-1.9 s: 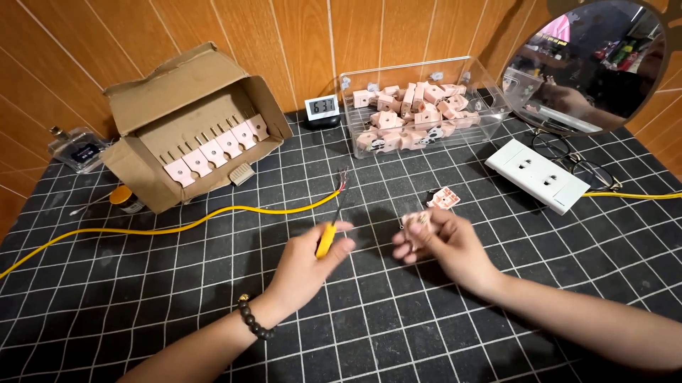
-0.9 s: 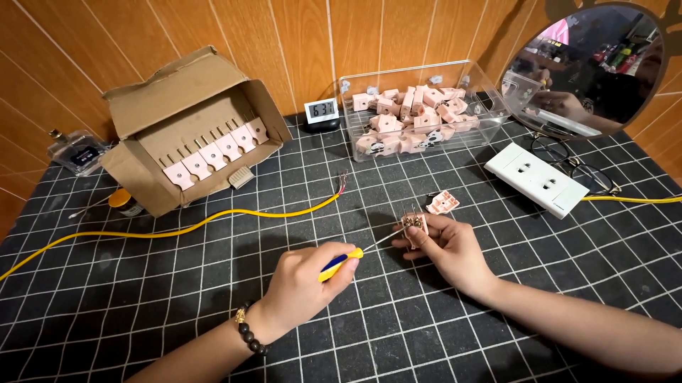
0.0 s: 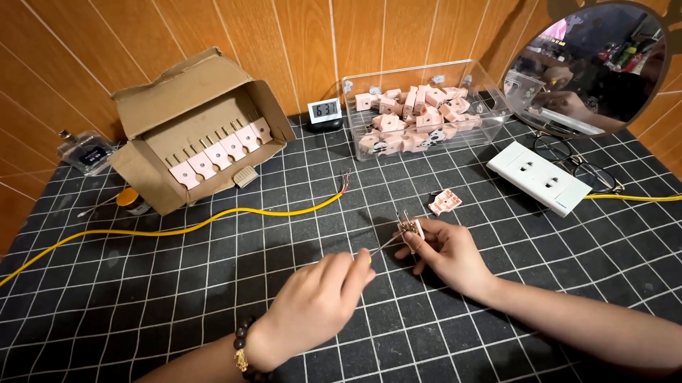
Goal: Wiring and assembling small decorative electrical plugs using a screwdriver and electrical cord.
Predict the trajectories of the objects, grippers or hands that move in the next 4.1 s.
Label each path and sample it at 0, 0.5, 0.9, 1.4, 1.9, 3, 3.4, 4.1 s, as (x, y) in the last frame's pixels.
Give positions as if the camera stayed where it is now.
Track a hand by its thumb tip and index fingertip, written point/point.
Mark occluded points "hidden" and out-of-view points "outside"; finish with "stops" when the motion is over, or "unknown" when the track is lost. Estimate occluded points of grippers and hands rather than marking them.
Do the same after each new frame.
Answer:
yellow and blue screwdriver: (364, 255) (365, 251) (336, 219) stops
pink plug body with metal prongs: (410, 230) (419, 224) (453, 183) (404, 268) (418, 231) (392, 246) (390, 244) (380, 254)
pink plug cover half: (445, 201) (445, 201) (442, 203) (388, 278) (379, 280) (367, 250) (365, 250) (374, 258)
left hand: (370, 274)/(367, 257) (359, 262)/(368, 247) (320, 237)/(340, 222) (367, 271)/(373, 260) (386, 318)/(377, 284) (368, 269)/(363, 232) (369, 269)/(359, 232) (373, 274)/(373, 243)
right hand: (406, 236)/(395, 235) (413, 230)/(402, 225) (447, 191)/(456, 196) (404, 280)/(391, 279) (416, 233)/(400, 236) (393, 248)/(375, 250) (390, 248)/(375, 245) (388, 257)/(361, 245)

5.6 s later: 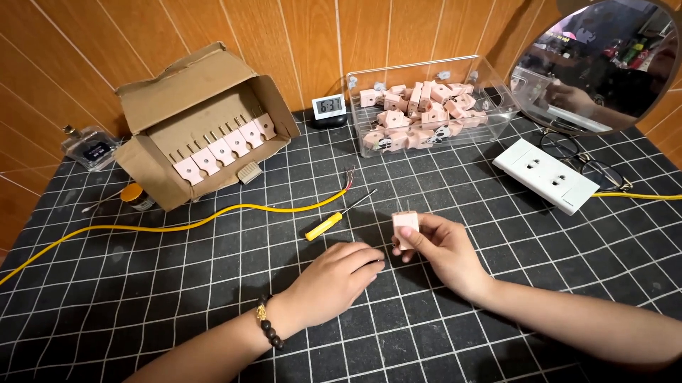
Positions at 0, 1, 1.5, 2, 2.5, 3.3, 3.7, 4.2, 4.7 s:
pink plug body with metal prongs: (406, 228) (380, 241) (376, 252) (375, 251) (368, 249) (377, 257) (378, 258) (381, 263) (384, 266)
pink plug cover half: (405, 230) (380, 242) (376, 253) (376, 252) (369, 251) (378, 260) (379, 261) (381, 267) (384, 269)
left hand: (374, 277)/(384, 265) (373, 261)/(376, 249) (376, 264)/(364, 239) (374, 260)/(363, 210) (366, 255)/(356, 209) (372, 265)/(366, 217) (376, 269)/(368, 217) (377, 275)/(379, 227) (379, 278)/(384, 231)
right hand: (403, 231)/(393, 228) (388, 261)/(377, 244) (385, 274)/(374, 256) (384, 271)/(372, 254) (400, 257)/(393, 244) (392, 252)/(379, 256) (382, 280)/(374, 262) (381, 286)/(381, 274) (382, 287)/(390, 277)

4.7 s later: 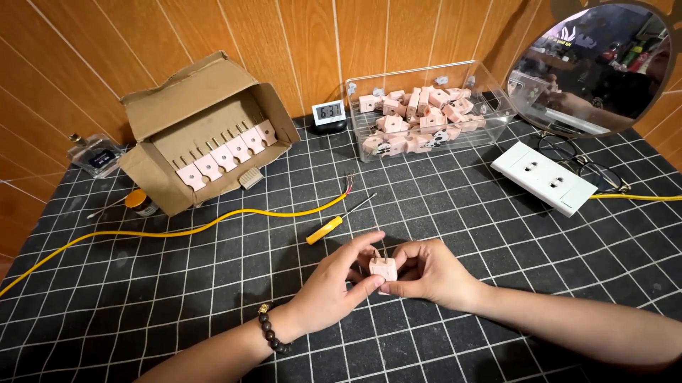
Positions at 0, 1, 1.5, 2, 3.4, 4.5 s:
yellow and blue screwdriver: (339, 220) (339, 220) (339, 220) (341, 219) (369, 242) (360, 239)
pink plug body with metal prongs: (384, 269) (385, 265) (383, 264) (416, 197) (411, 205) (405, 212)
pink plug cover half: (384, 272) (386, 268) (384, 266) (416, 199) (407, 207) (400, 214)
left hand: (379, 281)/(383, 235) (381, 278)/(383, 230) (383, 278)/(377, 225) (329, 234)/(339, 212) (363, 258)/(370, 243) (358, 249)/(359, 239)
right hand: (382, 290)/(391, 280) (382, 287)/(383, 273) (386, 287)/(380, 268) (408, 211)/(408, 199) (405, 221)/(412, 211) (399, 229)/(408, 221)

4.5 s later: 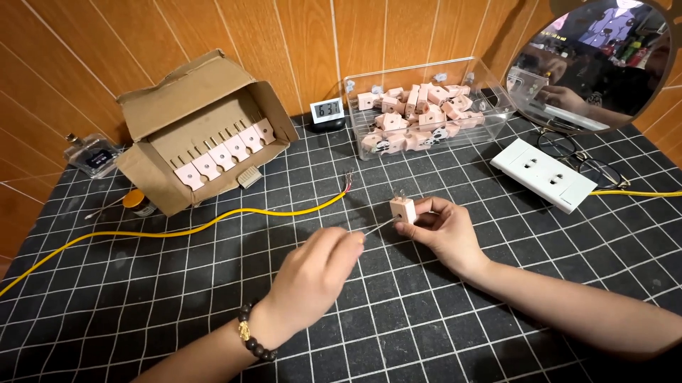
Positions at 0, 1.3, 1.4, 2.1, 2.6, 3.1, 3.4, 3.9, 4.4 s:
pink plug cover half: (400, 213) (399, 211) (400, 211) (399, 208) (406, 202) (409, 202) (410, 203) (405, 212) (398, 213)
left hand: (357, 249)/(358, 238) (371, 261)/(372, 245) (369, 258)/(365, 238) (363, 254)/(358, 228) (353, 250)/(362, 226) (353, 244)/(363, 242) (353, 243)/(368, 248) (338, 255)/(363, 234) (358, 256)/(365, 239)
right hand: (399, 228)/(407, 219) (401, 226)/(408, 215) (401, 226)/(407, 216) (402, 223)/(406, 214) (407, 214)/(404, 204) (407, 217)/(405, 202) (405, 218)/(407, 205) (403, 225)/(407, 213) (402, 229)/(403, 215)

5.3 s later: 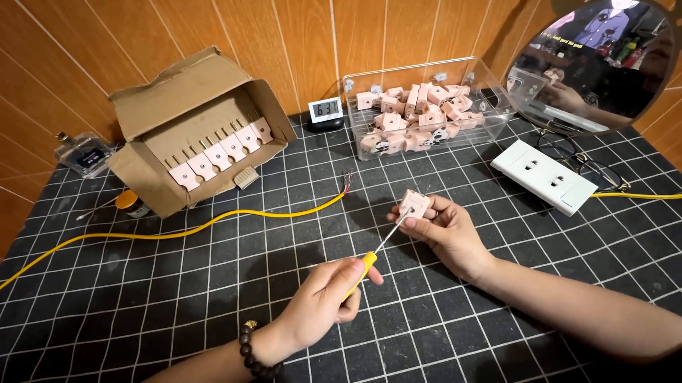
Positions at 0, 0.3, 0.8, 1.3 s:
yellow and blue screwdriver: (370, 259) (371, 260) (375, 266) (357, 246)
pink plug cover half: (412, 209) (414, 208) (417, 213) (401, 217)
left hand: (359, 262)/(380, 284) (359, 261)/(383, 288) (361, 264)/(393, 286) (341, 258)/(348, 240)
right hand: (408, 224)/(405, 208) (409, 224)/(409, 210) (411, 229)/(423, 217) (402, 233)/(405, 219)

